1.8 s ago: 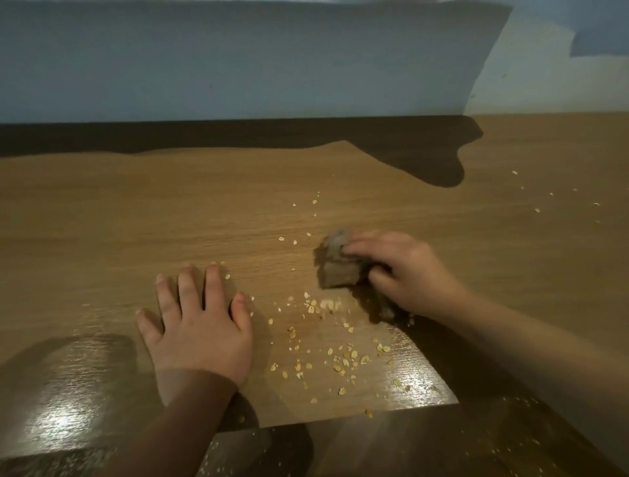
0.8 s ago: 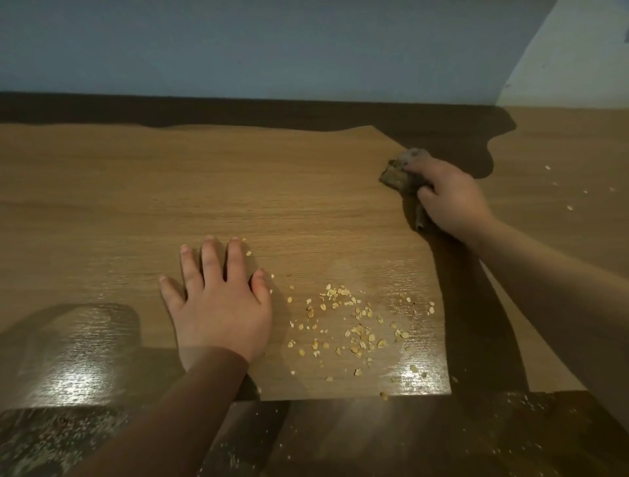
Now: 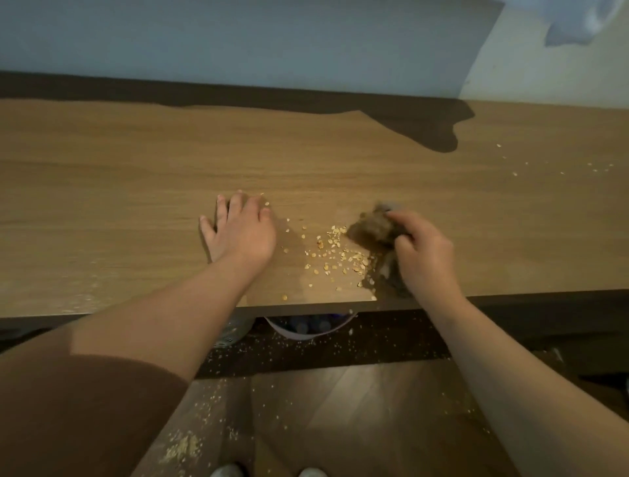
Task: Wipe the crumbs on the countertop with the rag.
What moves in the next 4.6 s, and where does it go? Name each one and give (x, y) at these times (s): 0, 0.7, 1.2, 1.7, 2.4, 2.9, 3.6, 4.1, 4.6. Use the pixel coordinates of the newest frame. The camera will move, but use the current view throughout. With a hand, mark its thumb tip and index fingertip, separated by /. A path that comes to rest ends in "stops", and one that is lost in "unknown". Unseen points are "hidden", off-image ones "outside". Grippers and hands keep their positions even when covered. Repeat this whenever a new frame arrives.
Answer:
gray-brown rag: (377, 229) (412, 220) (386, 194) (331, 205) (266, 229) (269, 262) (251, 274) (248, 184) (257, 219)
left hand: (262, 205)/(258, 189) (217, 237)/(214, 203) (217, 236)/(212, 201) (215, 232)/(211, 197) (214, 233)/(204, 197) (216, 236)/(207, 202) (178, 243)/(165, 205) (141, 240)/(142, 206) (139, 243)/(141, 208)
right hand: (398, 234)/(387, 205) (417, 228)/(429, 200) (396, 203)/(396, 175) (353, 212)/(340, 182) (290, 228)/(259, 213) (288, 275)/(257, 251) (277, 276)/(254, 249) (258, 193)/(246, 166) (273, 222)/(257, 197)

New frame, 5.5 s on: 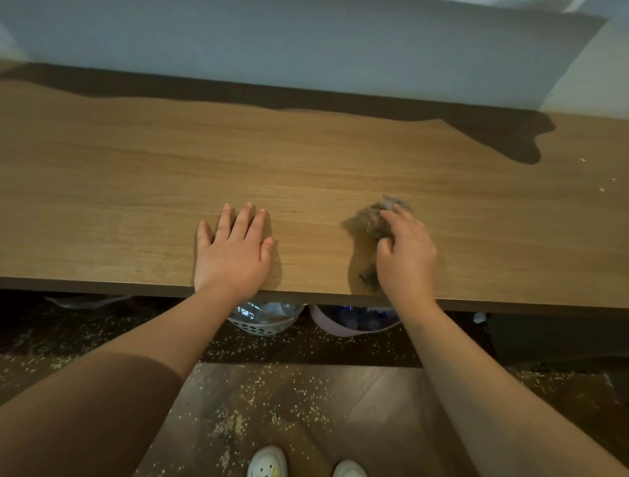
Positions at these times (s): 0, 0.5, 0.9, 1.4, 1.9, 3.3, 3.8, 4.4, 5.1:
gray-brown rag: (379, 219) (388, 235) (333, 249) (333, 263) (468, 254) outside outside outside (607, 131)
left hand: (267, 232)/(260, 202) (275, 236)/(268, 205) (273, 235)/(267, 203) (276, 238)/(270, 207) (425, 248)/(432, 223) (572, 196)/(557, 173) (580, 187)/(546, 167) (569, 187)/(546, 164) (575, 186)/(547, 165)
right hand: (381, 234)/(378, 205) (384, 252)/(386, 226) (333, 271)/(317, 242) (342, 293)/(325, 270) (476, 269)/(466, 241) outside outside outside (621, 133)/(614, 119)

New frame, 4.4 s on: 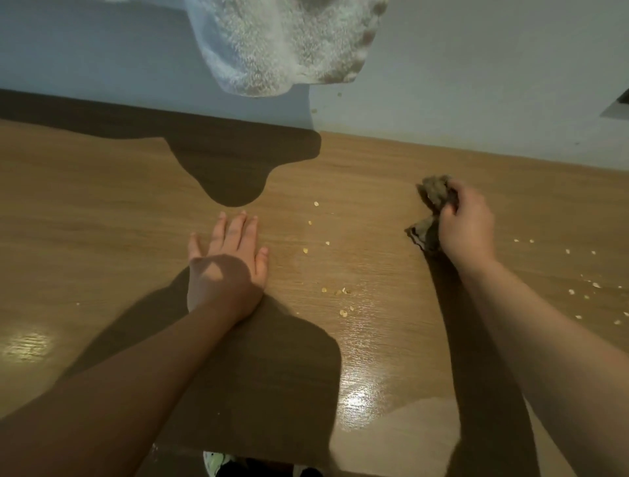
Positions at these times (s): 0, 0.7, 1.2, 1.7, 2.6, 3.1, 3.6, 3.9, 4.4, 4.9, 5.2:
gray-brown rag: (434, 200) (390, 162) (333, 151) (363, 202) (285, 320) (254, 289) (339, 345) (168, 341) (104, 353) (130, 328) (109, 249)
left hand: (262, 242)/(252, 207) (265, 242)/(254, 209) (260, 238)/(253, 207) (257, 240)/(251, 206) (121, 288)/(132, 251) (90, 314)/(82, 270) (86, 315)/(80, 270) (76, 314)/(81, 270) outside/(33, 280) (16, 336)/(35, 286) outside/(22, 281)
right hand: (449, 204)/(451, 179) (399, 167)/(404, 145) (346, 153)/(327, 136) (380, 215)/(358, 191) (280, 370)/(280, 321) (257, 317)/(251, 272) (324, 377)/(344, 331) (170, 367)/(178, 312) (117, 376)/(107, 326) (143, 354)/(135, 307) (121, 266)/(110, 226)

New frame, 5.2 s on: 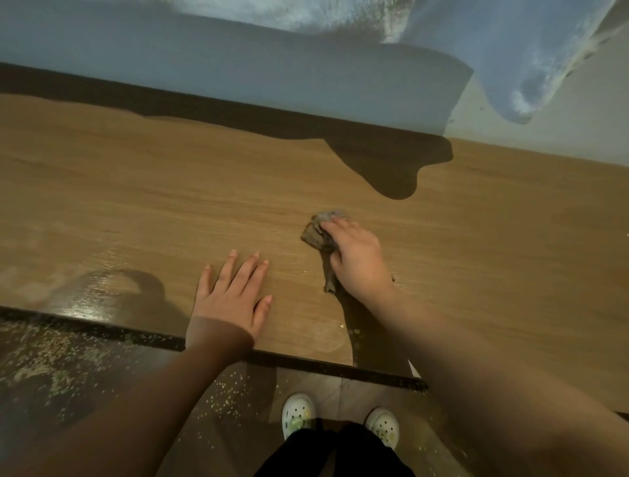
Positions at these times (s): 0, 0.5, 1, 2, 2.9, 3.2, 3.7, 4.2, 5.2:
gray-brown rag: (322, 230) (330, 328) (460, 403) outside outside outside outside outside outside
left hand: (269, 293)/(263, 253) (272, 288)/(265, 253) (369, 357)/(365, 313) (587, 327)/(574, 291) outside/(613, 292) outside/(609, 292) outside/(605, 296) (626, 291)/(590, 259) outside/(598, 255)
right hand: (333, 244)/(323, 212) (349, 343)/(321, 321) (470, 419)/(463, 412) outside outside outside outside outside outside

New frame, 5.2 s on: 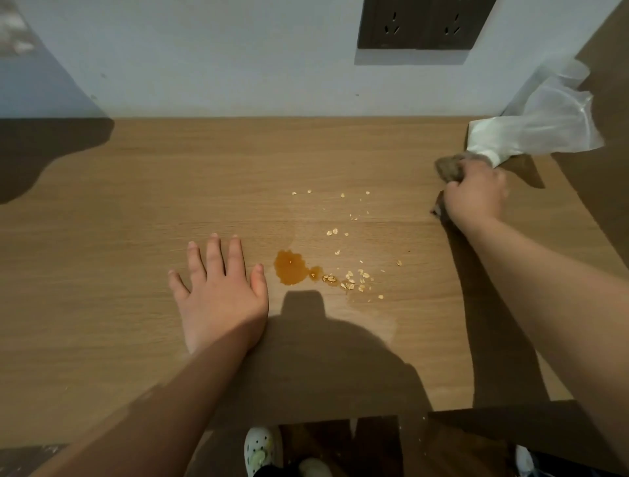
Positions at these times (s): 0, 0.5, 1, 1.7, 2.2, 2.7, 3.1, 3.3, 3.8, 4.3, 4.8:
gray-brown rag: (454, 171) (433, 180) (366, 204) (391, 141) (299, 138) (273, 244) (257, 254) (272, 259) (320, 294) (321, 315) (302, 333)
left hand: (254, 257)/(230, 225) (253, 256)/(229, 223) (254, 256)/(230, 225) (213, 226)/(192, 195) (212, 225)/(192, 196) (211, 225)/(193, 196) (200, 225)/(199, 200) (207, 232)/(211, 206) (216, 253)/(220, 221) (191, 286)/(210, 258) (130, 342)/(127, 296)
right hand: (458, 182)/(460, 161) (440, 190)/(441, 163) (385, 216)/(367, 202) (401, 140)/(408, 129) (321, 148)/(302, 129) (297, 243)/(271, 235) (276, 258)/(247, 247) (301, 260)/(272, 252) (343, 310)/(313, 281) (322, 336)/(316, 292) (296, 365)/(301, 314)

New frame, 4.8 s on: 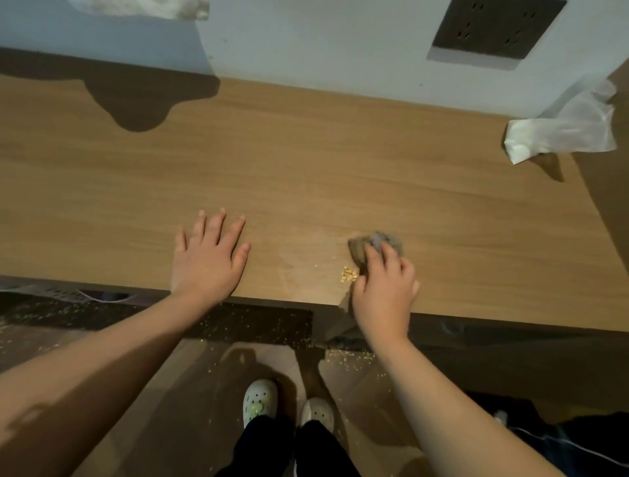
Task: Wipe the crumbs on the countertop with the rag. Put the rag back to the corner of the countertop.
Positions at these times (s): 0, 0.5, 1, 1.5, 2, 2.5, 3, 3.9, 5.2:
gray-brown rag: (370, 252) (364, 211) (341, 223) (317, 259) (267, 296) (389, 291) (357, 283) outside outside
left hand: (247, 239)/(241, 210) (241, 235)/(241, 207) (236, 236)/(243, 211) (238, 252)/(245, 222) (245, 258)/(255, 232) (336, 250)/(337, 227) (334, 243)/(337, 241) outside outside
right hand: (363, 272)/(369, 240) (359, 228)/(362, 199) (338, 240)/(338, 213) (316, 280)/(312, 255) (275, 316)/(259, 299) (410, 298)/(392, 279) (371, 296)/(359, 263) outside outside

